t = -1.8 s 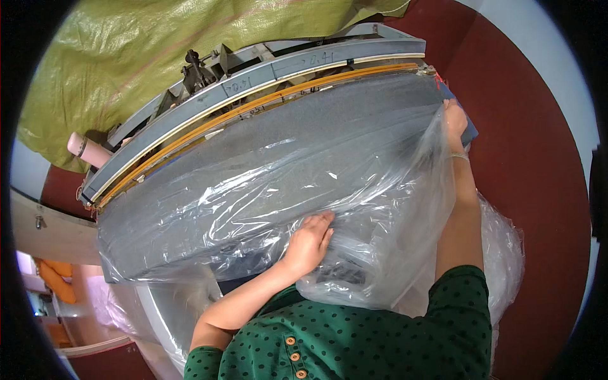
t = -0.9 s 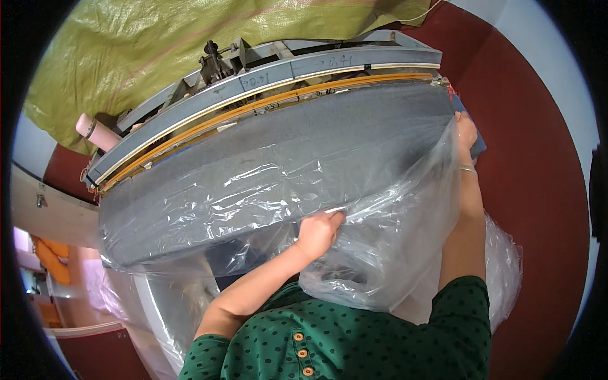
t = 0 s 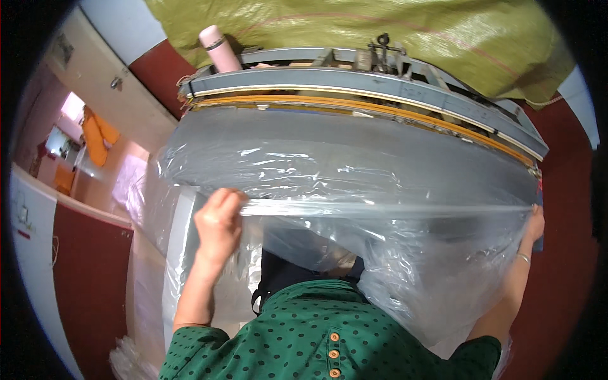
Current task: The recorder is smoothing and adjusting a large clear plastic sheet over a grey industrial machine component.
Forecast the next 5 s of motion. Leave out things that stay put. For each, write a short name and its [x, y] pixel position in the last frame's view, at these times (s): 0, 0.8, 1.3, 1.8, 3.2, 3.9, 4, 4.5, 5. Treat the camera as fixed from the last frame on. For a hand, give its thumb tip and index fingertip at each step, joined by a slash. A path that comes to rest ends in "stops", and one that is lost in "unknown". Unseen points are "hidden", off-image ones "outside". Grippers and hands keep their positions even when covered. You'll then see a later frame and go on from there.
large clear plastic sheet: [361, 233] [347, 212] [350, 219] [380, 199] [331, 176] [390, 220] [380, 222] [364, 212] [379, 207]
left hand: [230, 212]/[240, 199] [245, 171]/[242, 158] [254, 155]/[246, 156] [228, 107]/[231, 109] [194, 133]/[190, 134] [272, 246]/[265, 221] [290, 252]/[292, 237] [211, 153]/[215, 149] [273, 173]/[266, 145]
right hand: [536, 205]/[536, 211] [538, 206]/[539, 209] [560, 226]/[558, 222] [547, 191]/[546, 192] [406, 125]/[408, 127] [524, 203]/[525, 205] stops

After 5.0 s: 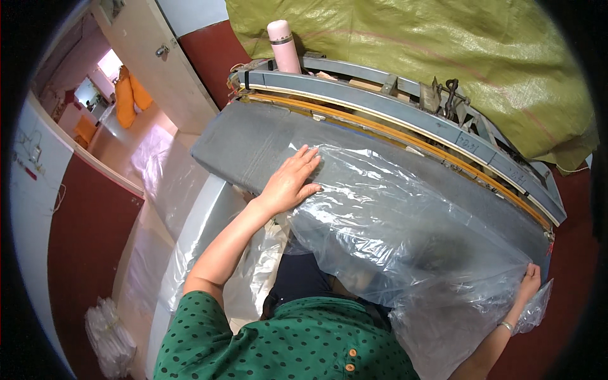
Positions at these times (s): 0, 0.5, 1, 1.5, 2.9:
large clear plastic sheet: [409, 242] [402, 238] [409, 231] [415, 220] [441, 282]
left hand: [319, 187]/[318, 158] [309, 149]/[303, 143] [296, 115]/[295, 118] [283, 99]/[280, 101] [394, 282]/[394, 266]
right hand: [532, 264]/[532, 268] [533, 266]/[532, 268] [538, 249]/[537, 247] [532, 212]/[532, 216] [466, 321]/[465, 320]

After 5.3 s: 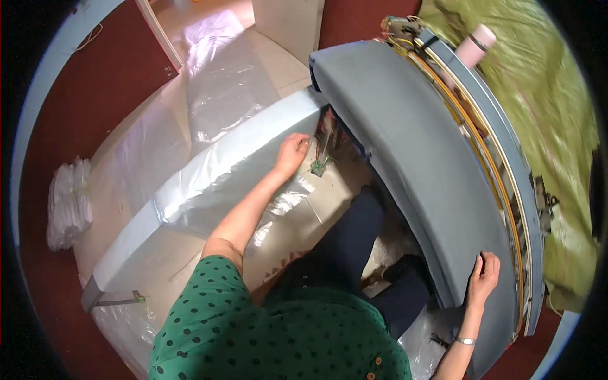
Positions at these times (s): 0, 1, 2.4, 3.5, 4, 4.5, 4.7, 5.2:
large clear plastic sheet: [237, 166] [252, 150] [468, 224] [454, 259] [459, 256] [452, 254] [451, 246] [388, 192]
left hand: [304, 142]/[306, 138] [318, 153]/[319, 150] [392, 5]/[380, 1] [381, 84]/[387, 68] [377, 81]/[384, 65] [353, 57]/[357, 46] [341, 41]/[334, 34] [264, 135]/[254, 118]
right hand: [484, 256]/[486, 253] [450, 229]/[453, 224] [489, 342]/[490, 344] [495, 327]/[497, 331] [499, 330]/[502, 330] [486, 340]/[492, 346] [482, 342]/[491, 346] [503, 316]/[508, 314]

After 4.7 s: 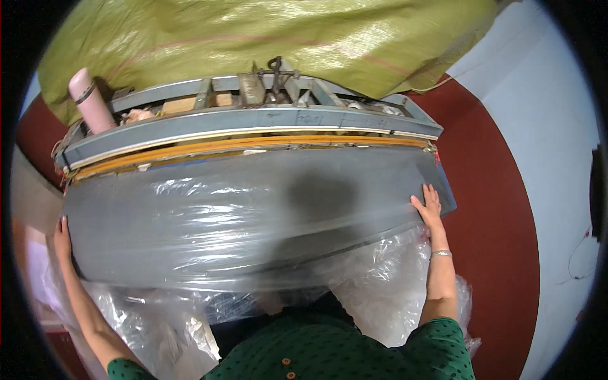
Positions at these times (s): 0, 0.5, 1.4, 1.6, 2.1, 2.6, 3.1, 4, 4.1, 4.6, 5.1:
large clear plastic sheet: [252, 237] [208, 230] [191, 241] [170, 312] [201, 315] [327, 245] [328, 235] [210, 281] [195, 281] [220, 264] [228, 267]
left hand: [63, 219]/[59, 217] [117, 337]/[104, 335] outside [102, 345]/[91, 327] [50, 159]/[50, 151] [222, 185]/[219, 194] [227, 191]/[222, 201] [49, 261]/[48, 264] unknown
right hand: [411, 199]/[426, 185] [397, 165]/[400, 156] [374, 137]/[375, 125] [285, 187]/[272, 168] [346, 274]/[346, 268] [441, 191]/[439, 196] [424, 186]/[431, 187] [422, 167]/[424, 167] [420, 165]/[423, 167] [430, 174]/[432, 176] [446, 182]/[447, 182]

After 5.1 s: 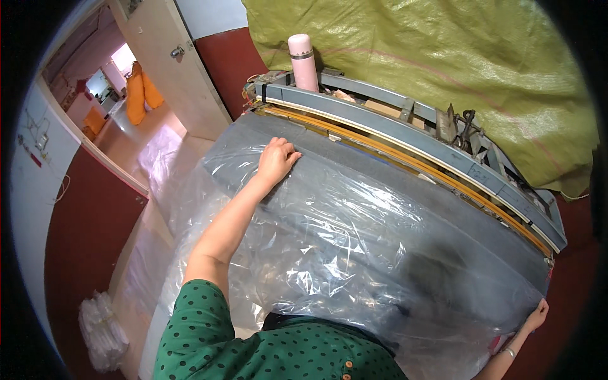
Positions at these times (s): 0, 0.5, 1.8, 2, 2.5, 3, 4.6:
large clear plastic sheet: [347, 252] [362, 264] [394, 241] [363, 230] [348, 247] [359, 259] [401, 259]
left hand: [299, 156]/[293, 154] [305, 152]/[301, 150] [292, 120]/[293, 120] [287, 127]/[287, 126] [296, 167]/[293, 165] [228, 182]/[230, 182] [277, 121]/[279, 127]
right hand: [542, 301]/[543, 301] [548, 313]/[548, 312] [552, 241]/[553, 243] [493, 178]/[501, 169] [419, 195]/[422, 197] [536, 287]/[536, 292] [549, 266]/[548, 268]

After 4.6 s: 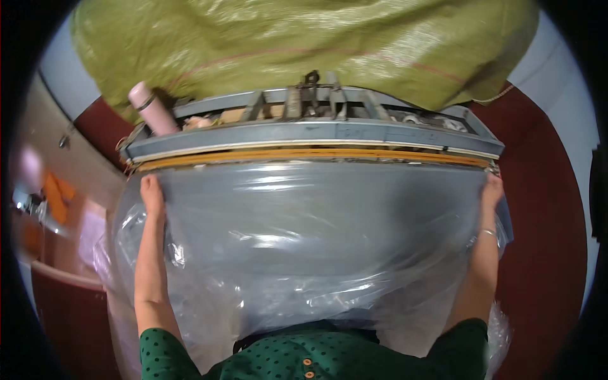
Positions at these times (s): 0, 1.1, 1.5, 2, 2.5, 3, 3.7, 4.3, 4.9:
large clear plastic sheet: [313, 252] [272, 243] [233, 262] [289, 274] [298, 279] [298, 276] [300, 256] [318, 243] [314, 254]
left hand: [153, 175]/[157, 179] [146, 176]/[146, 177] [118, 214]/[112, 209] [191, 243]/[194, 241] [228, 273]/[214, 236] [208, 219]/[200, 209] [188, 176]/[191, 178] [179, 159]/[178, 165] [169, 170]/[170, 183]
right hand: [492, 175]/[492, 177] [408, 122]/[416, 114] [251, 198]/[256, 197] [477, 196]/[478, 199] [482, 204]/[482, 206] [482, 202]/[483, 205] [499, 194]/[496, 190] [457, 158]/[460, 163] [462, 167]/[466, 168]

